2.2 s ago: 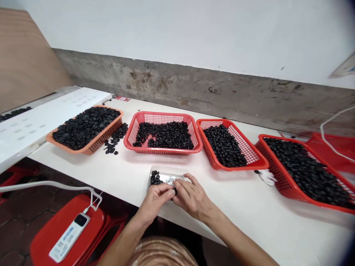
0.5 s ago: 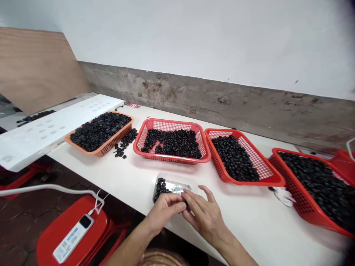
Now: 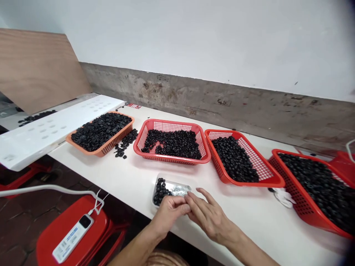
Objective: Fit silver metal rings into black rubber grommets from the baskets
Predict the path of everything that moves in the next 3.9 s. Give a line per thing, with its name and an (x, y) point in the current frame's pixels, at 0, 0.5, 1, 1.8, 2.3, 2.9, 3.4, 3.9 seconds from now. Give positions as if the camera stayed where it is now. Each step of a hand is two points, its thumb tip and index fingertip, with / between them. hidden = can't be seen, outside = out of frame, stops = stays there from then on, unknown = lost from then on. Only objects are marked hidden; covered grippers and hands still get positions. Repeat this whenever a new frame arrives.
black rubber grommet: (205, 192) (223, 180) hidden hidden hidden hidden hidden hidden
left hand: (194, 206)/(197, 214) (162, 181)/(164, 179) (164, 183)/(164, 178) (171, 189)/(175, 184) (168, 186)/(169, 183) (171, 189)/(175, 185) (178, 190)/(180, 189) (177, 190)/(180, 189)
right hand: (193, 210)/(185, 200) (217, 179)/(218, 170) (183, 190)/(180, 189) (172, 185)/(174, 193) (179, 188)/(175, 188) (180, 190)/(178, 188) (182, 190)/(181, 191) (184, 185)/(180, 188)

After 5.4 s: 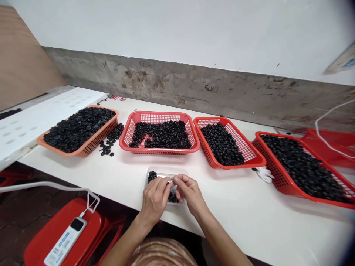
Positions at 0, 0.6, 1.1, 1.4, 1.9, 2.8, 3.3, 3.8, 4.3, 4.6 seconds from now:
silver metal ring: (171, 181) (169, 180) (174, 183) (171, 183) (168, 185) (165, 190) (159, 189) (150, 183) (153, 181) (162, 183)
left hand: (169, 185)/(172, 180) (166, 182)/(168, 181) (169, 187)/(175, 182) (166, 185)/(171, 185) (166, 182)/(167, 190) (163, 193)/(169, 177) (158, 191)/(161, 179) (148, 182)/(148, 179) (153, 180)/(155, 179) (163, 183)/(165, 184)
right hand: (174, 176)/(173, 183) (173, 179)/(170, 183) (175, 181)/(174, 188) (174, 183)/(171, 184) (172, 184)/(171, 185) (168, 189)/(168, 187) (159, 187)/(160, 184) (164, 182)/(163, 187) (165, 177)/(164, 178) (169, 184)/(165, 182)

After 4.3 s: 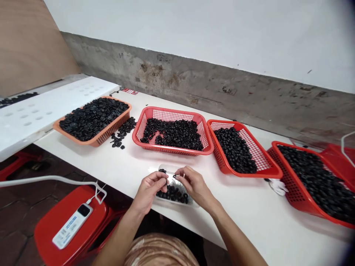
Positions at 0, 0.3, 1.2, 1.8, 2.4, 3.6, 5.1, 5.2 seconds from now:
silver metal ring: (167, 179) (176, 182) (177, 184) (180, 183) (181, 187) hidden hidden hidden
black rubber grommet: (175, 176) (178, 182) (179, 185) (182, 184) (182, 189) hidden hidden hidden
left hand: (167, 178)/(168, 177) (178, 183)/(178, 183) (179, 185)/(177, 176) (181, 182)/(183, 179) (182, 186)/(182, 194) (163, 171)/(163, 167) (168, 179)/(170, 176) (168, 178)/(169, 176)
right hand: (177, 177)/(175, 177) (183, 184)/(180, 182) (185, 185)/(176, 182) (184, 186)/(181, 178) (180, 190)/(178, 180) (223, 156)/(230, 144) (180, 179)/(175, 180) (180, 179)/(175, 179)

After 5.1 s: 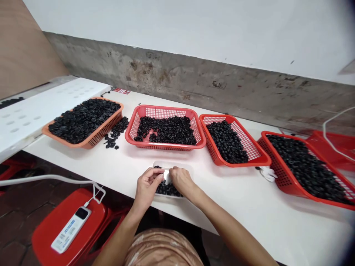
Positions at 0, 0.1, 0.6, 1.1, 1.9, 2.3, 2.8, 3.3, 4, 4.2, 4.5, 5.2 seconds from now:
silver metal ring: hidden hidden (170, 173) (174, 176) (174, 173) (175, 173) (174, 174) (173, 174) (177, 176) (177, 177) (175, 178) (172, 178)
left hand: (162, 174)/(164, 172) (162, 174)/(163, 172) (167, 174)/(169, 172) (176, 176)/(175, 174) (175, 176)/(176, 172) (173, 175)/(178, 171) (170, 176)/(174, 174) (169, 174)/(172, 176) (171, 182)/(179, 175) (171, 182)/(178, 175) (171, 181)/(177, 176) (172, 181)/(173, 168)
right hand: (175, 174)/(170, 175) (175, 174)/(170, 175) (172, 167)/(172, 172) (175, 169)/(174, 173) (179, 172)/(181, 166) (178, 173)/(175, 179) (178, 175)/(175, 175) (179, 174)/(176, 173) (177, 179)/(175, 182) (178, 178)/(174, 182) (178, 179)/(175, 179) (182, 178)/(178, 175)

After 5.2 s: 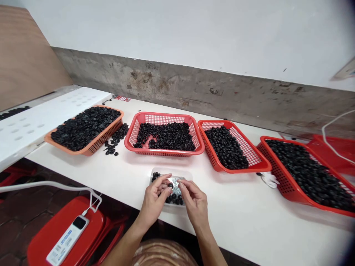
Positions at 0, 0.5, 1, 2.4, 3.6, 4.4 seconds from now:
silver metal ring: (171, 185) (174, 185) (175, 186) (153, 182) (156, 186) (167, 187)
left hand: (170, 188)/(171, 175) (172, 186)/(174, 184) (173, 188)/(174, 186) (153, 181)/(151, 178) (157, 185)/(158, 183) (169, 188)/(171, 186)
right hand: (180, 185)/(177, 182) (178, 187)/(174, 182) (180, 188)/(176, 185) (172, 184)/(168, 186) (168, 186)/(166, 190) (174, 190)/(166, 186)

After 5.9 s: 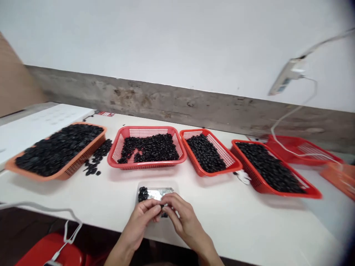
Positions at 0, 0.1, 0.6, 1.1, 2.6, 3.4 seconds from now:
left hand: (162, 205)/(165, 204) (162, 205)/(165, 203) (158, 203)/(159, 198) (159, 203)/(161, 200) (163, 206)/(164, 198) (162, 205)/(163, 194)
right hand: (167, 208)/(160, 205) (168, 207)/(162, 204) (165, 205)/(160, 203) (165, 206)/(161, 203) (173, 203)/(166, 199) (165, 212)/(160, 200)

